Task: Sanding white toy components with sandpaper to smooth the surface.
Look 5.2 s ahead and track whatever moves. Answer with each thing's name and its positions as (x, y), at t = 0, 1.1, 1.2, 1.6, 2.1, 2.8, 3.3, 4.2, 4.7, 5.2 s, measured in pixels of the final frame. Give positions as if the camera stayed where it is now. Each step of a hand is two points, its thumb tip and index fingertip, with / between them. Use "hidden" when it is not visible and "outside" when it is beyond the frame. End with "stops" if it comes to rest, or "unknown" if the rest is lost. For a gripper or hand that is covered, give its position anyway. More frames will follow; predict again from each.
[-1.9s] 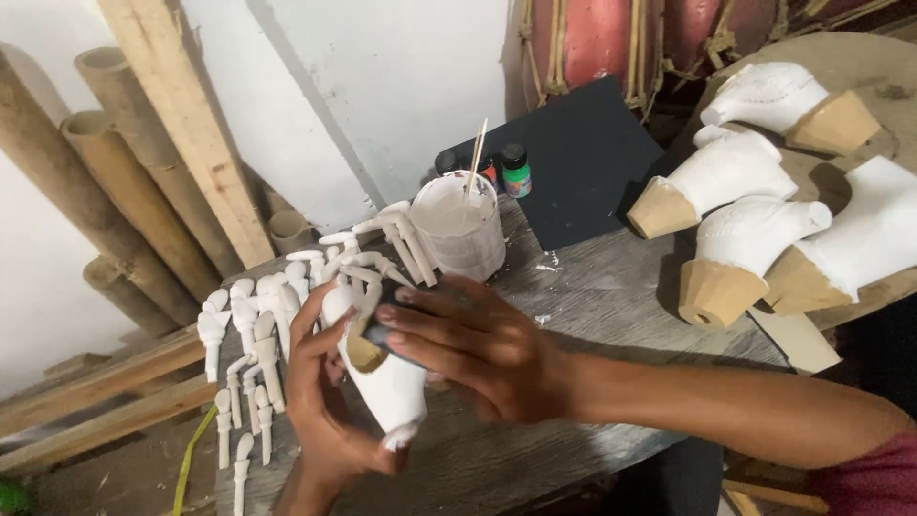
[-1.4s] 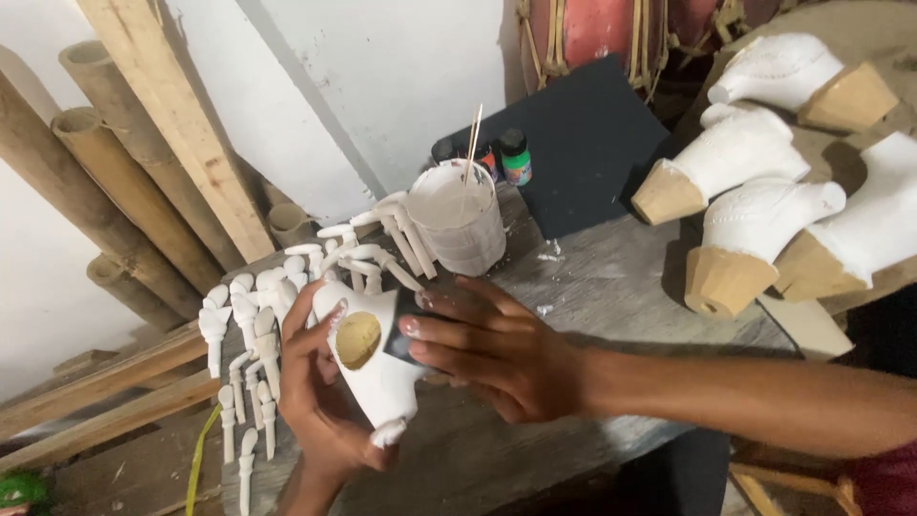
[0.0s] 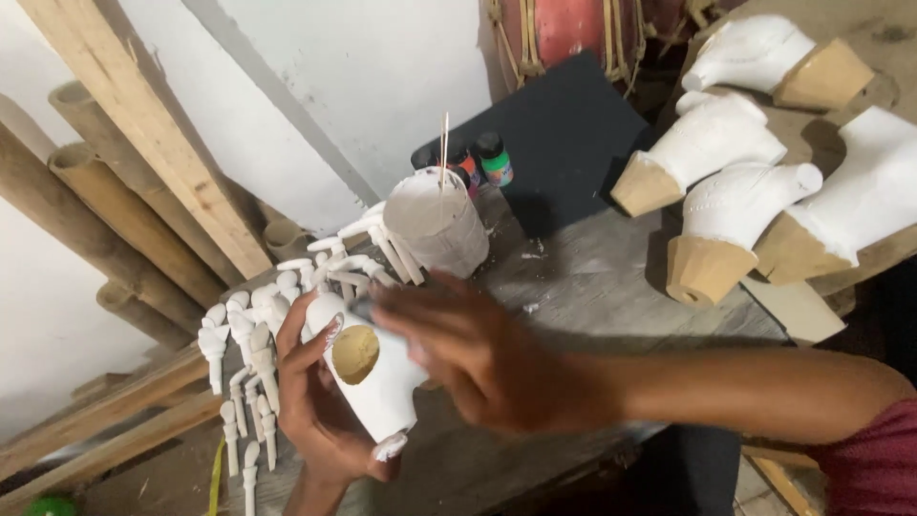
white-painted wooden puppet torso: (372, 373) (368, 383) (365, 378) (368, 377) (370, 372) (393, 364) (386, 361) (355, 369) (363, 370) (356, 363)
small folded piece of dark sandpaper: (375, 312) (360, 325) (357, 316) (366, 316) (411, 354) (409, 297) (393, 310) (403, 340) (375, 299) (379, 316)
left hand: (395, 475)/(332, 330) (380, 479)/(326, 333) (386, 479)/(329, 332) (389, 479)/(332, 329) (399, 466)/(337, 327) (397, 462)/(345, 323) (406, 445)/(323, 285) (386, 437)/(313, 307) (403, 427)/(323, 305) (388, 419)/(314, 303)
right hand: (421, 364)/(376, 321) (416, 377)/(370, 342) (404, 363)/(358, 323) (409, 365)/(364, 319) (444, 408)/(396, 347) (443, 303)/(392, 287) (410, 337)/(373, 302) (425, 395)/(382, 374) (408, 364)/(370, 305) (434, 357)/(374, 322)

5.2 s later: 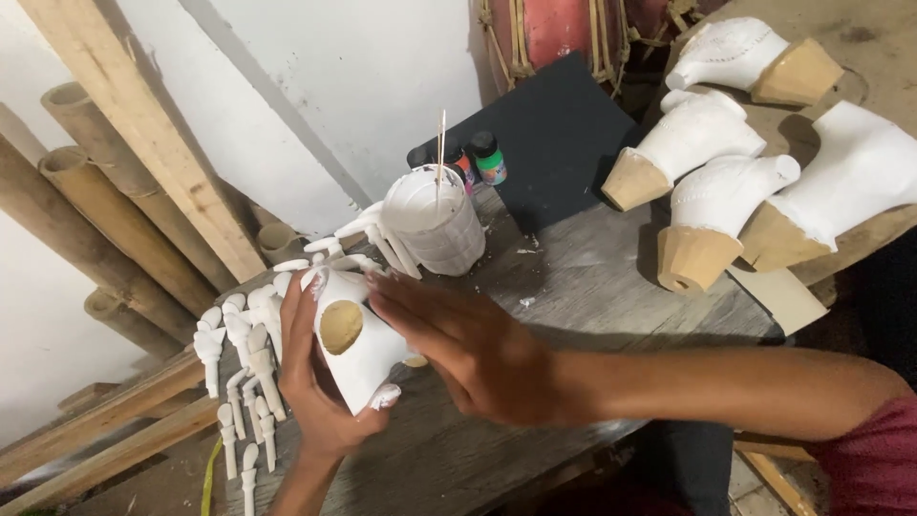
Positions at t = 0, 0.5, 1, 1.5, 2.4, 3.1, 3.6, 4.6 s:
small folded piece of dark sandpaper: (381, 294) (373, 287) (365, 280) (357, 273) (363, 327) (362, 342) (364, 320) (361, 328)
right hand: (436, 335)/(378, 297) (416, 329)/(373, 276) (396, 326)/(352, 273) (407, 327)/(353, 283) (412, 349)/(360, 334) (411, 373)/(360, 353) (424, 373)/(367, 324) (404, 360)/(367, 344)

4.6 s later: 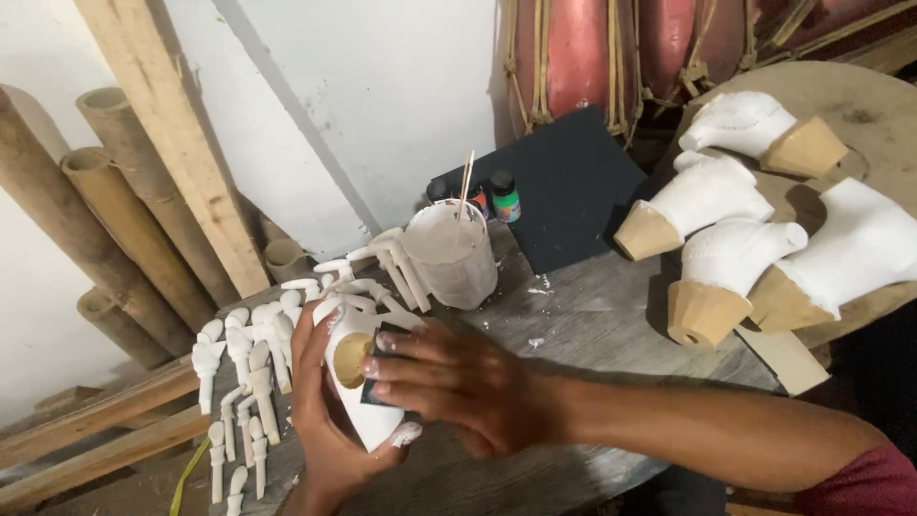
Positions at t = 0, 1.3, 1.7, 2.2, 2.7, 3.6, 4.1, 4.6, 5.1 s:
white-painted wooden puppet torso: (367, 373) (367, 377) (365, 381) (366, 376) (378, 379) (368, 377) (366, 376) (368, 384) (383, 400)
small folded piece of dark sandpaper: (383, 364) (387, 349) (381, 366) (397, 335) (402, 315) (397, 383) (402, 373) (386, 372) (400, 372)
left hand: (412, 426)/(332, 319) (412, 431)/(332, 316) (414, 437)/(331, 317) (410, 430)/(327, 318) (422, 437)/(336, 321) (409, 427)/(332, 314) (400, 426)/(328, 320) (418, 442)/(335, 329) (432, 456)/(346, 343)
right hand: (422, 400)/(388, 382) (431, 376)/(390, 343) (413, 369)/(374, 381) (458, 364)/(392, 342) (420, 352)/(405, 316) (413, 408)/(384, 390) (435, 403)/(395, 398) (447, 408)/(386, 388) (460, 418)/(403, 366)

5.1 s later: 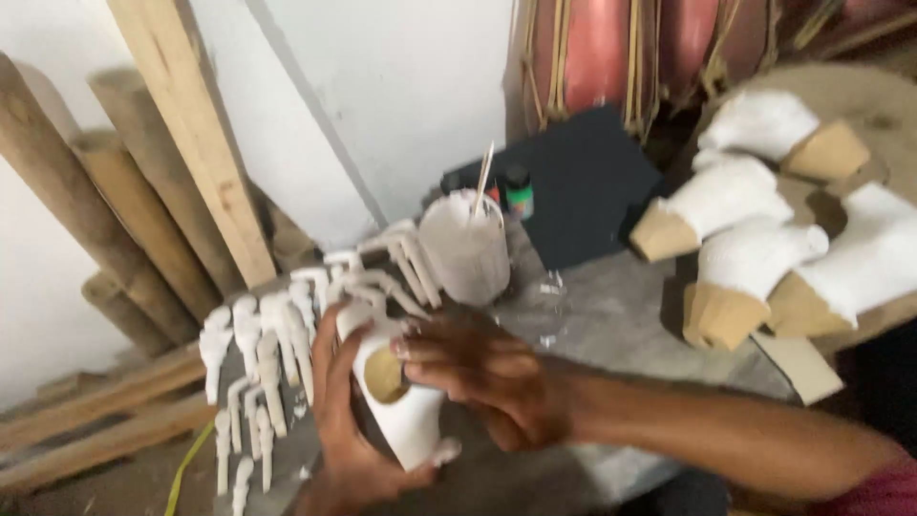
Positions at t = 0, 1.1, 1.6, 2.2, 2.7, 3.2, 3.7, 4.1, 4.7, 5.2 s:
white-painted wooden puppet torso: (400, 387) (386, 351) (381, 356) (376, 348) (383, 349) (371, 342) (379, 338) (372, 342) (372, 352) (371, 351)
small folded piece of dark sandpaper: (418, 358) (420, 299) (458, 404) (439, 377) (433, 322) (407, 320) (442, 286) (419, 316) (416, 330) (406, 327)
left hand: (448, 444)/(363, 329) (410, 419)/(341, 303) (389, 438)/(345, 300) (373, 432)/(333, 295) (397, 419)/(339, 302) (401, 387)/(328, 299) (396, 384)/(326, 300) (395, 387)/(324, 300) (406, 397)/(333, 302) (405, 398)/(331, 304)
right hand: (479, 406)/(421, 353) (476, 369)/(418, 314) (480, 376)/(476, 392) (473, 371)/(450, 364) (464, 334)/(434, 295) (440, 351)/(413, 309) (456, 307)/(439, 280) (450, 343)/(439, 332) (485, 360)/(421, 328) (470, 360)/(412, 331)

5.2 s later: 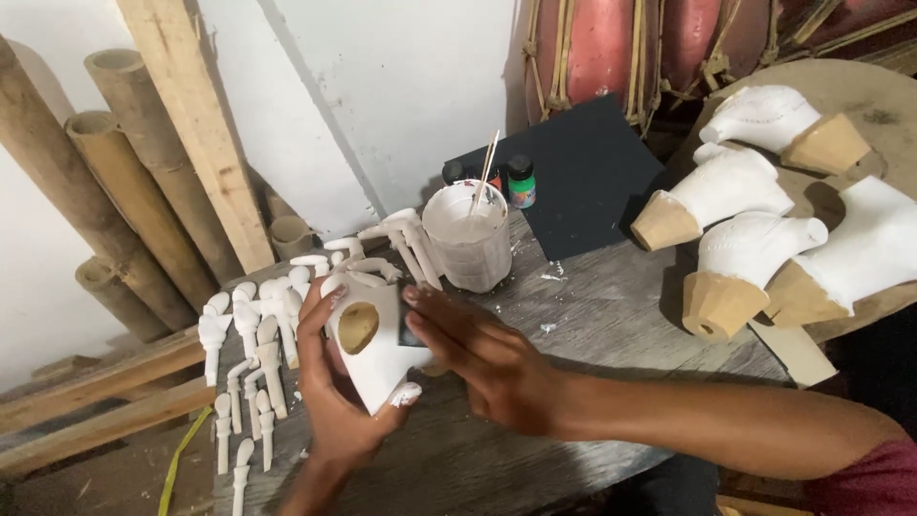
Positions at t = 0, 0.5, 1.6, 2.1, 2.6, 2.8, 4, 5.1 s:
left hand: (412, 386)/(337, 293) (409, 388)/(335, 295) (419, 394)/(335, 310) (429, 393)/(342, 308) (420, 378)/(335, 308) (427, 392)/(339, 314) (431, 388)/(338, 316) (435, 384)/(349, 306)
right hand: (474, 352)/(419, 320) (461, 359)/(420, 331) (457, 361)/(416, 327) (460, 362)/(415, 329) (463, 375)/(418, 338) (459, 365)/(415, 325) (455, 376)/(422, 320) (450, 357)/(418, 311)

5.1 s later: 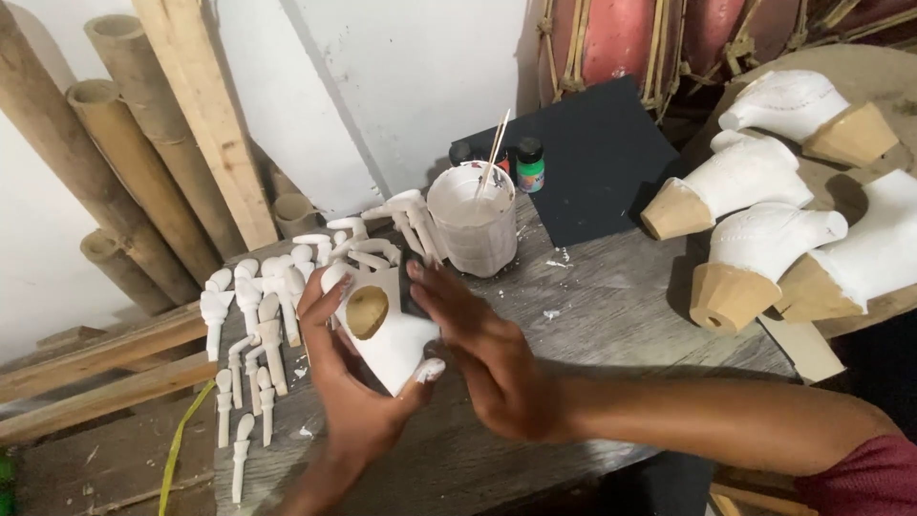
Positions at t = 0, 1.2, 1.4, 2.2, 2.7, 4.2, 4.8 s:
white-painted wooden puppet torso: (387, 324) (371, 311) (369, 306) (383, 314) (389, 323) (372, 319) (369, 321)
small folded piece of dark sandpaper: (411, 287) (402, 298) (401, 294) (411, 278) (411, 278) (404, 304) (401, 309)
left hand: (433, 366)/(347, 285) (412, 350)/(332, 280) (409, 344)/(331, 276) (426, 350)/(337, 275) (436, 362)/(337, 282) (422, 348)/(317, 280) (421, 351)/(315, 282)
right hand: (449, 339)/(417, 292) (440, 347)/(406, 300) (441, 345)/(408, 302) (446, 330)/(417, 284) (452, 332)/(419, 285) (444, 351)/(410, 311) (445, 355)/(407, 320)

